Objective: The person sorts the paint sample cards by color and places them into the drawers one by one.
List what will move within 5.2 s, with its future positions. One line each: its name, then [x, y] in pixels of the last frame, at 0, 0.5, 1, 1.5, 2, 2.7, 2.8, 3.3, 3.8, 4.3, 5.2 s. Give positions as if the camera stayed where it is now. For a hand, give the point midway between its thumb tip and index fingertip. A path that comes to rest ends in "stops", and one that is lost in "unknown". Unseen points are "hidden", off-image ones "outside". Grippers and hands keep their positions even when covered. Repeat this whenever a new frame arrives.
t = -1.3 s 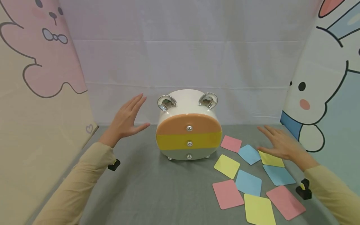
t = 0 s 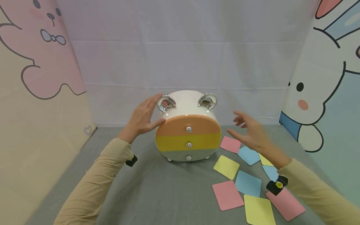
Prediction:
orange drawer with silver knob: [188, 126] [188, 126] [188, 126] [188, 126] [188, 125] [189, 129] [189, 130] [189, 135] [190, 139] stops
right hand: [229, 123] [209, 125] [197, 130] [189, 130] [187, 129] [187, 134] [187, 135] [190, 143] [190, 151] [189, 152] [211, 169]

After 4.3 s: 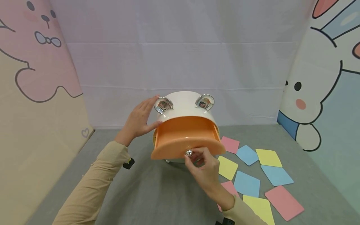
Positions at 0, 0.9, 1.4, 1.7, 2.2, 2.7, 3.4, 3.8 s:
pink paint sample card: [229, 189] [229, 189] [229, 189] [228, 197] [228, 197] [235, 177] [247, 135] [222, 122]
right hand: [187, 154] [209, 171] [227, 188] [229, 194] [230, 195] [236, 178] [250, 138] [226, 125]

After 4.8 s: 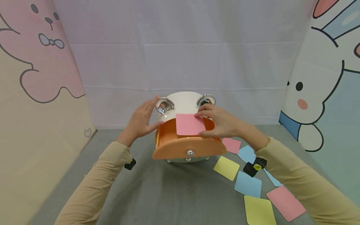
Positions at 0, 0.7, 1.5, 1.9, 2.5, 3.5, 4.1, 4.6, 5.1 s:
pink paint sample card: [190, 124] [189, 125] [188, 136] stops
right hand: [196, 126] [195, 126] [195, 127] [201, 125] [236, 136] [279, 192] [280, 196] [285, 195] [289, 183]

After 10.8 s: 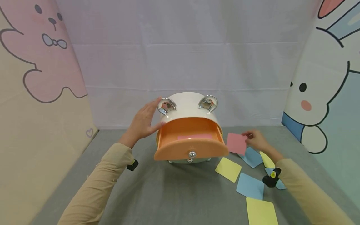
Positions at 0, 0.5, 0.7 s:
pink paint sample card: [237, 144] [246, 123] [248, 108]
right hand: [243, 137] [255, 114] [259, 99]

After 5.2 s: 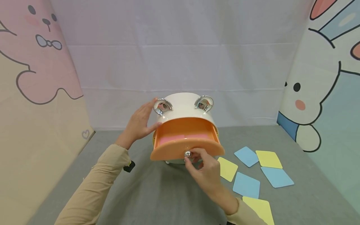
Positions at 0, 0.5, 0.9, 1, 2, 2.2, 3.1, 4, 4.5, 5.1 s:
orange drawer with silver knob: [187, 143] [187, 141] [186, 138] [186, 136] [185, 128] stops
yellow drawer with silver knob: hidden hidden hidden [184, 147] [184, 147] [184, 147] [187, 144] [186, 146] [187, 150] [188, 158]
right hand: [187, 156] [187, 152] [187, 147] [187, 146] [185, 133] [185, 133] [187, 147] [185, 149] [186, 156] [188, 168]

